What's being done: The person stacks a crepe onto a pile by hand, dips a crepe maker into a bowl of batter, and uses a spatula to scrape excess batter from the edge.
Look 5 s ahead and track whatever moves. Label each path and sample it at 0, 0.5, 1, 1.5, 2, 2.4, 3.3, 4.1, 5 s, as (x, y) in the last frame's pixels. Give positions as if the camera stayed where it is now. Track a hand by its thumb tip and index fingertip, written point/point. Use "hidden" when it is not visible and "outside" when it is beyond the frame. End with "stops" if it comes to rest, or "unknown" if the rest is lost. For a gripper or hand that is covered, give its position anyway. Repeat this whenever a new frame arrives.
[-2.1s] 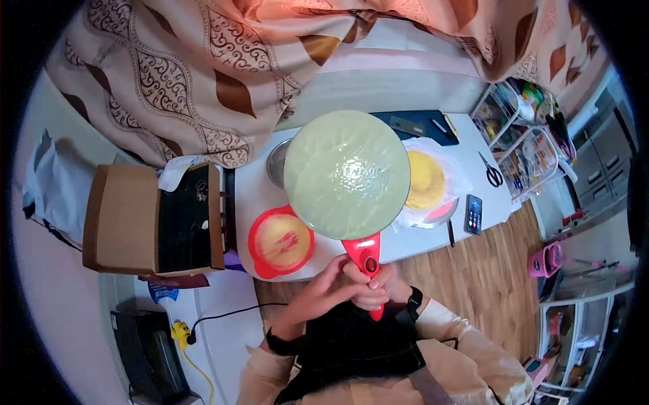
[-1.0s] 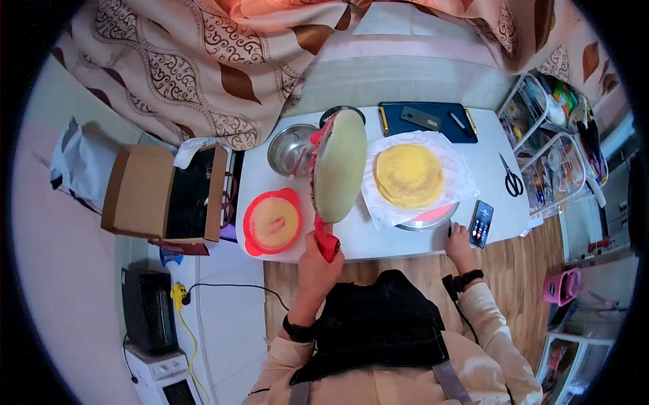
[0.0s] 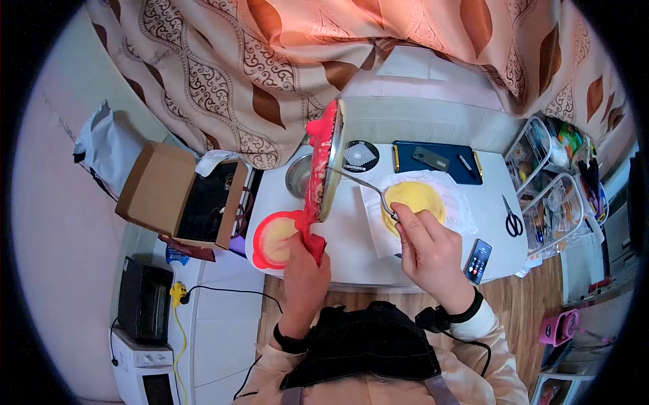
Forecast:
red-handled crepe maker: (323, 170) (312, 168) (312, 170) (289, 174) (234, 201) (233, 193) (348, 188) (338, 247) (342, 228)
black-handled metal offset spatula: (370, 187) (341, 216) (332, 224) (348, 224) (329, 183) (332, 217) (466, 225) (496, 238) (445, 255)
left hand: (321, 249)/(302, 230) (317, 246)/(296, 229) (316, 247)/(296, 229) (307, 242)/(288, 231) (264, 262)/(252, 251) (262, 260)/(248, 243) (350, 261)/(345, 239) (338, 288)/(333, 281) (324, 258)/(318, 253)
right hand: (401, 226)/(397, 205) (378, 242)/(370, 223) (377, 247)/(366, 226) (380, 239)/(371, 225) (342, 206)/(341, 194) (351, 238)/(348, 227) (464, 256)/(464, 245) (491, 264)/(488, 258) (442, 260)/(444, 255)

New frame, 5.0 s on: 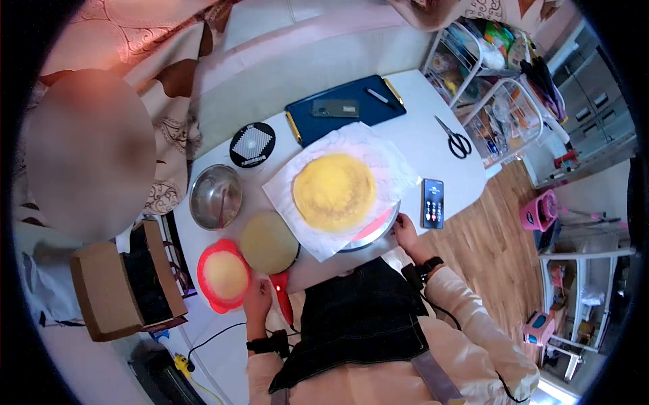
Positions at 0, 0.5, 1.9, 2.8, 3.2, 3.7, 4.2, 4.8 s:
red-handled crepe maker: (271, 248) (271, 248) (271, 248) (271, 248) (271, 248) (270, 247) (270, 248) (213, 285)
black-handled metal offset spatula: (393, 227) (413, 227) (413, 227) (413, 227) (413, 227) (399, 228) (411, 205) (466, 171)
left hand: (270, 282)/(262, 278) (335, 222)/(318, 195) (310, 236)/(304, 225) (312, 240)/(314, 231) (315, 250)/(314, 245) (285, 286)/(271, 286) (291, 284)/(290, 284) (270, 315)/(264, 313)
right hand: (393, 219)/(392, 211) (428, 206)/(423, 195) (387, 221)/(388, 224) (393, 215)/(393, 218) (395, 216)/(397, 219) (395, 225)/(408, 224) (407, 209)/(407, 214) (468, 162)/(464, 155)

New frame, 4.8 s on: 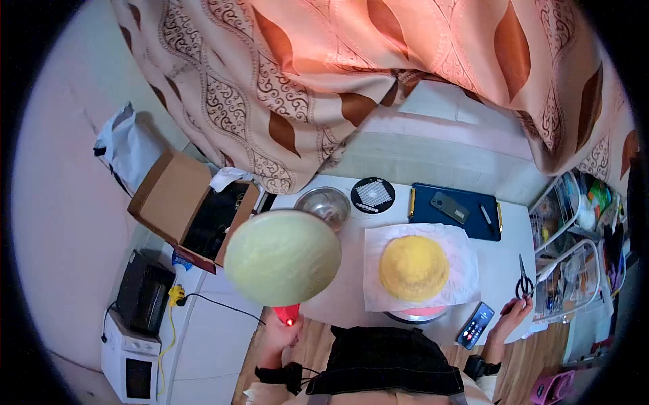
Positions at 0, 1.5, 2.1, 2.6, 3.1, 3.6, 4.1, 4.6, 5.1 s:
red-handled crepe maker: (283, 262) (355, 272) (365, 270) (359, 273) (353, 273) (316, 271) (262, 293) (273, 261) (267, 271)
black-handled metal offset spatula: (517, 298) (447, 208) (456, 266) (445, 249) (435, 248) (362, 218) (342, 210) (373, 207) (354, 211)
left hand: (302, 316)/(299, 311) (334, 305)/(332, 303) (339, 303)/(337, 289) (337, 305)/(332, 294) (332, 305)/(330, 297) (310, 309)/(303, 304) (296, 329)/(289, 325) (301, 301)/(296, 299) (305, 316)/(298, 315)
right hand: (523, 297)/(523, 291) (495, 206)/(487, 194) (503, 250)/(493, 245) (486, 241)/(484, 231) (479, 238)/(473, 230) (422, 190)/(412, 180) (362, 210)/(362, 209) (394, 202)/(393, 202) (364, 208)/(366, 206)

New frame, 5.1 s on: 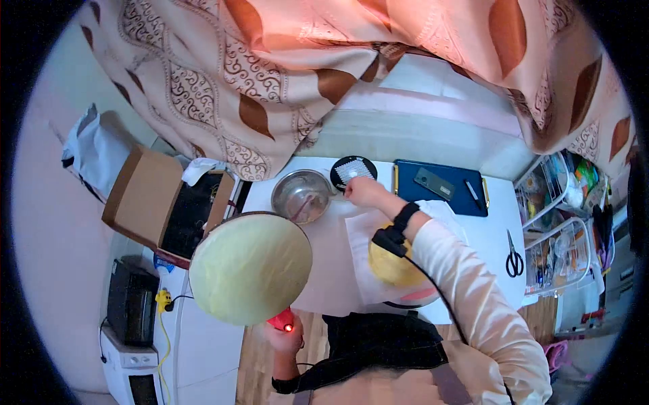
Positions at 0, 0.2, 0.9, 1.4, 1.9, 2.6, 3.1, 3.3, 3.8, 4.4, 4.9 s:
red-handled crepe maker: (251, 271) (247, 289) (250, 267) (324, 238) (390, 226) (373, 240) (370, 256) (368, 258) (373, 257) (373, 258) (383, 261)
black-handled metal offset spatula: (338, 195) (325, 202) (360, 195) (485, 253) (511, 284) (506, 258) (492, 233) (491, 231) (494, 220) (494, 225) (488, 253)
left hand: (298, 313)/(291, 313) (292, 325)/(285, 325) (289, 308)/(285, 310) (336, 296)/(330, 294) (382, 308)/(377, 305) (358, 300)/(354, 288) (354, 309)/(352, 296) (353, 310)/(349, 297) (358, 306)/(356, 294) (355, 303)/(354, 290) (353, 302)/(352, 286)
right hand: (347, 191)/(350, 189) (338, 202)/(343, 200) (376, 198)/(378, 195) (487, 276)/(489, 274) (515, 305)/(518, 300) (521, 276)/(526, 269) (520, 263)/(526, 257) (523, 259)/(527, 252) (529, 246)/(535, 238) (525, 245)/(534, 238) (517, 264)/(526, 250)

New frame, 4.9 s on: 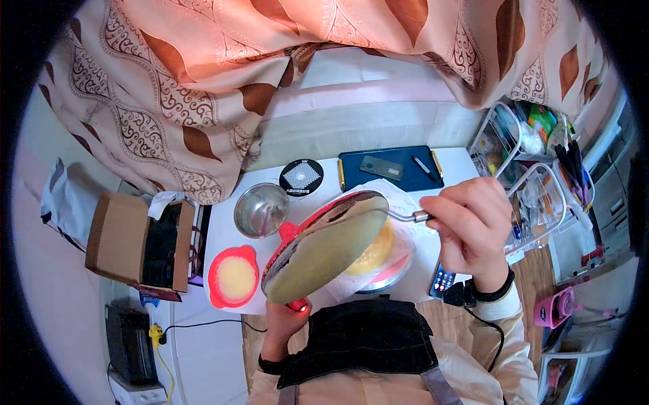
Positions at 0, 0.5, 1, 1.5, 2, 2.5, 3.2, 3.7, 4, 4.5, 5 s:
red-handled crepe maker: (323, 249) (329, 246) (332, 240) (329, 225) (308, 222) (279, 240) (286, 247) (277, 245) (274, 243) (275, 244) (263, 246)
black-handled metal offset spatula: (389, 212) (389, 228) (373, 207) (369, 234) (390, 163) (342, 166) (350, 181) (378, 176) (365, 192) (371, 182) (365, 201)
left hand: (304, 293)/(298, 278) (307, 293)/(301, 279) (305, 292)/(297, 278) (303, 284)/(294, 273) (303, 289)/(295, 279) (301, 299)/(293, 290) (306, 302)/(300, 294) (304, 301)/(297, 292) (303, 299)/(297, 293) (306, 301)/(301, 301) (304, 303)/(299, 304)
right hand: (436, 216)/(433, 198) (428, 225)/(420, 206) (430, 224)/(423, 201) (408, 234)/(394, 217) (427, 191)/(428, 177) (403, 184)/(405, 172) (412, 200)/(414, 182) (420, 204)/(423, 193) (416, 207)/(416, 198) (413, 200)/(416, 191) (411, 213)/(412, 203)

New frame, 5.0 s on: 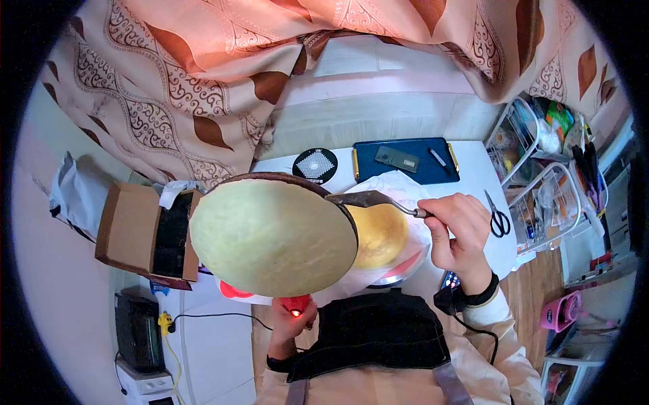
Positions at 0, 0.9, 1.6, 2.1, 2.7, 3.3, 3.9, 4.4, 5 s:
red-handled crepe maker: (274, 239) (271, 226) (279, 186) (286, 184) (332, 185) (341, 192) (347, 190) (306, 174) (222, 182)
black-handled metal offset spatula: (380, 198) (394, 206) (389, 231) (398, 230) (397, 180) (324, 197) (327, 243) (295, 228) (234, 216)
left hand: (313, 298)/(309, 299) (313, 296)/(308, 299) (313, 283)/(305, 275) (318, 286)/(310, 275) (325, 277)/(313, 257) (327, 272)/(312, 255) (328, 272)/(316, 251) (311, 254)/(297, 237) (251, 238)/(239, 233)
right hand: (428, 214)/(430, 203) (436, 219)/(437, 209) (431, 242)/(432, 232) (437, 242)/(440, 233) (442, 172)/(437, 157) (378, 176)/(360, 168) (387, 229)/(369, 219) (346, 254)/(342, 237) (270, 225)/(265, 215)

